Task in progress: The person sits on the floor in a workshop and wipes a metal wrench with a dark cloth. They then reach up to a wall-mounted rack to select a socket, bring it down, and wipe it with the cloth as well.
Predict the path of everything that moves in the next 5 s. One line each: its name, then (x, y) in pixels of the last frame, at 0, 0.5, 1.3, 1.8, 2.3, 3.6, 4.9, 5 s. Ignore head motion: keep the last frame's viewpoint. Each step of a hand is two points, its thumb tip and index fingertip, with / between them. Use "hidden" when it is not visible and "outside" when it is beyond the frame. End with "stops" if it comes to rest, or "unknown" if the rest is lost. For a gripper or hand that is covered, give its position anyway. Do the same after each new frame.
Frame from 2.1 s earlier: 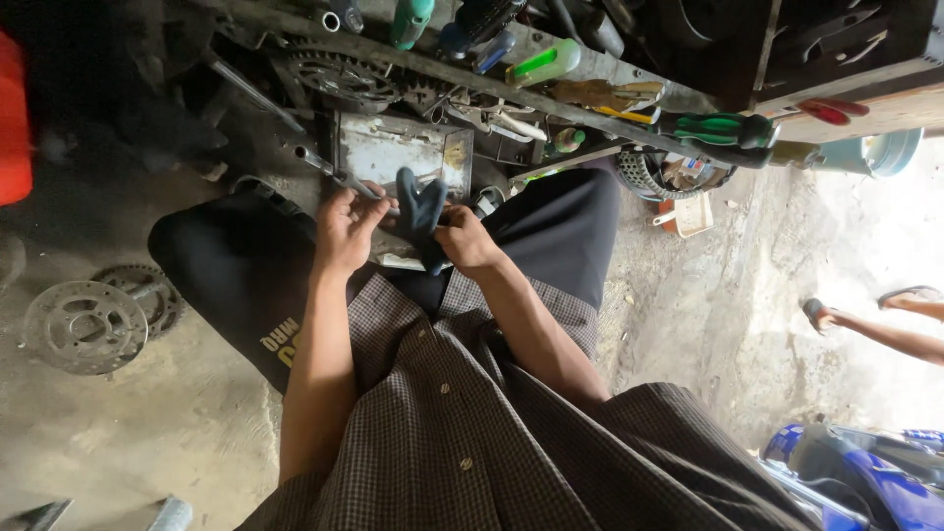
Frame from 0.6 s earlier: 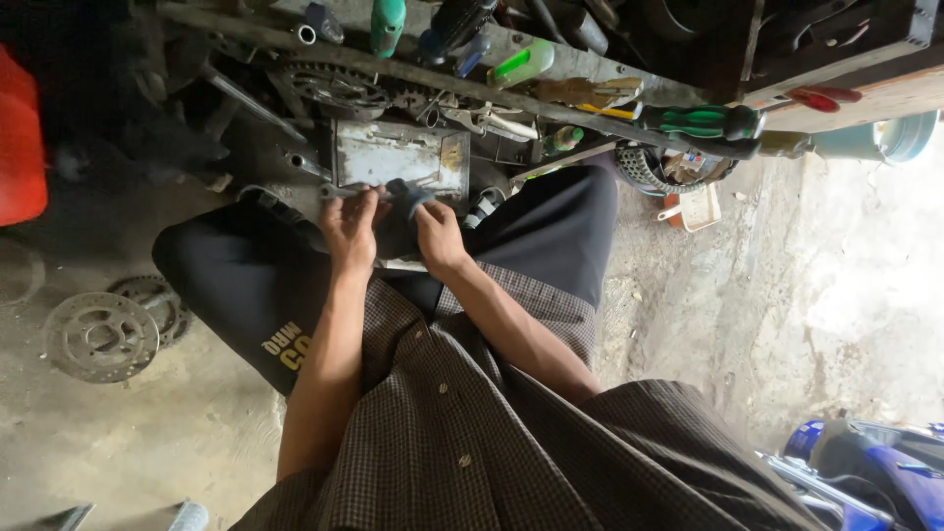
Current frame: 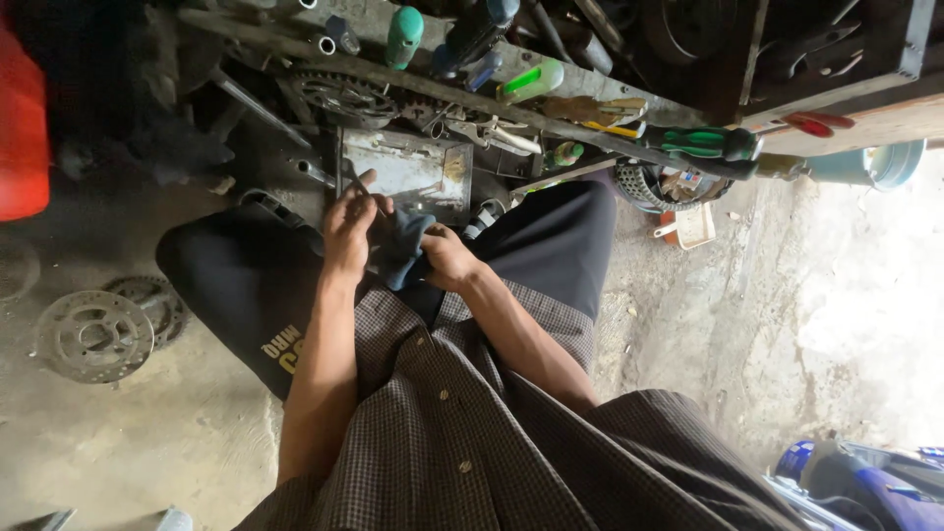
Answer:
metal combination wrench: (375, 204) (382, 209) (390, 238) (374, 218) hidden (391, 226) (372, 202) (373, 207)
dark blue cloth: (404, 243) (404, 241) (430, 242) hidden hidden (402, 247) (424, 162) (419, 172)
left hand: (374, 199)/(376, 174) (382, 204)/(388, 202) (379, 212)/(380, 195) (370, 203)/(371, 189) (368, 216)/(365, 197) (372, 255)/(373, 251) (358, 220)/(365, 240) (357, 221)/(367, 248)
right hand: (405, 231)/(394, 227) (405, 236)/(397, 240) (445, 235)/(432, 232) unknown

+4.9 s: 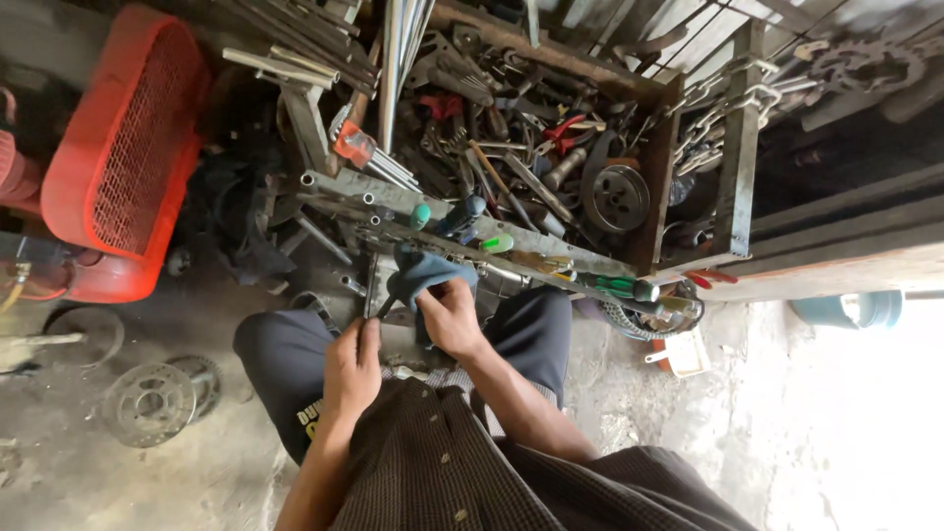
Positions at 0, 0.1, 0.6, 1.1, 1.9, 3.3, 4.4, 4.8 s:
metal combination wrench: (386, 308) (387, 312) (395, 324) (404, 322) (408, 319) (406, 321) (391, 300) (394, 302)
dark blue cloth: (426, 280) (423, 287) (444, 287) (425, 299) (434, 307) (426, 281) (423, 299) (421, 327)
left hand: (374, 322)/(378, 337) (374, 323)/(379, 344) (379, 330)/(376, 365) (393, 331)/(387, 364) (393, 326)/(388, 371) (388, 321)/(404, 348) (373, 286)/(386, 289) (392, 302)/(402, 293)
right hand: (415, 285)/(409, 284) (417, 290)/(413, 289) (449, 273)/(433, 266) (435, 298)/(427, 297) (430, 312)/(422, 304) (410, 296)/(405, 297) (409, 324)/(401, 313) (416, 334)/(410, 319)

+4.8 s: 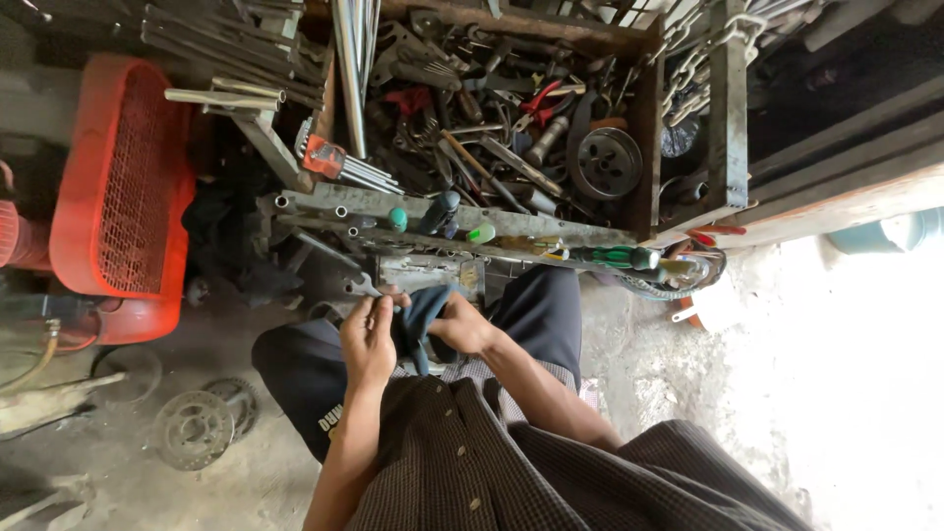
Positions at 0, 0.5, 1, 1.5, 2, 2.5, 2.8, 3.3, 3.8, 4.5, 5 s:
metal combination wrench: (388, 299) (397, 305) (361, 296) (365, 298) (385, 316) (386, 320) (392, 294) (393, 319) (387, 322) (400, 329) (433, 319)
dark blue cloth: (420, 320) (429, 307) (415, 304) (410, 319) (431, 287) (424, 282) (398, 304) (413, 285) (429, 294) (442, 300) (455, 304)
left hand: (385, 300)/(395, 289) (390, 305)/(396, 295) (350, 293)/(353, 282) (354, 295)/(359, 283) (390, 323)/(383, 309) (385, 326)/(395, 333) (376, 320)/(391, 338) (380, 326)/(393, 347) (364, 332)/(356, 357) (381, 334)/(370, 362) (405, 337)/(399, 363)
right hand: (416, 328)/(409, 314) (422, 328)/(411, 309) (409, 322)/(401, 315) (408, 317)/(389, 304) (426, 299)/(421, 295) (426, 278)/(417, 278) (405, 314)/(399, 320) (422, 280)/(411, 277) (439, 290)/(434, 295) (463, 293)/(452, 298) (492, 276)/(461, 273)

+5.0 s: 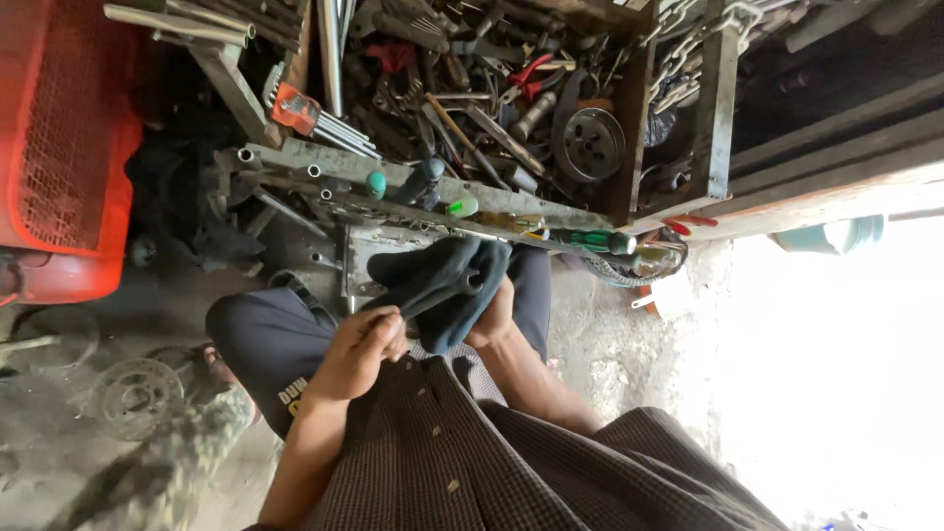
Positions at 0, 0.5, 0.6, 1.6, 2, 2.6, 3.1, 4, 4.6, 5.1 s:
metal combination wrench: (423, 302) (410, 306) (409, 306) (390, 311) (382, 312) (386, 314) (382, 323) (367, 290) (392, 316) (355, 315)
dark blue cloth: (445, 288) (444, 287) (436, 293) (431, 294) (431, 327) (430, 305) (428, 305) (409, 307) (401, 292) (449, 256)
left hand: (394, 320)/(386, 346) (399, 319)/(388, 327) (400, 321)/(388, 330) (383, 303)/(379, 320) (361, 300)/(346, 329) (356, 307)/(344, 337) (354, 324)/(343, 354) (372, 293)/(381, 295) (396, 322)/(392, 333) (356, 320)/(370, 335)
right hand: (485, 260)/(452, 255) (444, 284)/(440, 285) (446, 282)/(443, 284) (428, 323)/(417, 310) (445, 327)/(441, 327) (446, 315)/(434, 308) (450, 311)/(436, 311) (418, 310)/(410, 313) (415, 293)/(414, 286) (461, 268)/(463, 238)

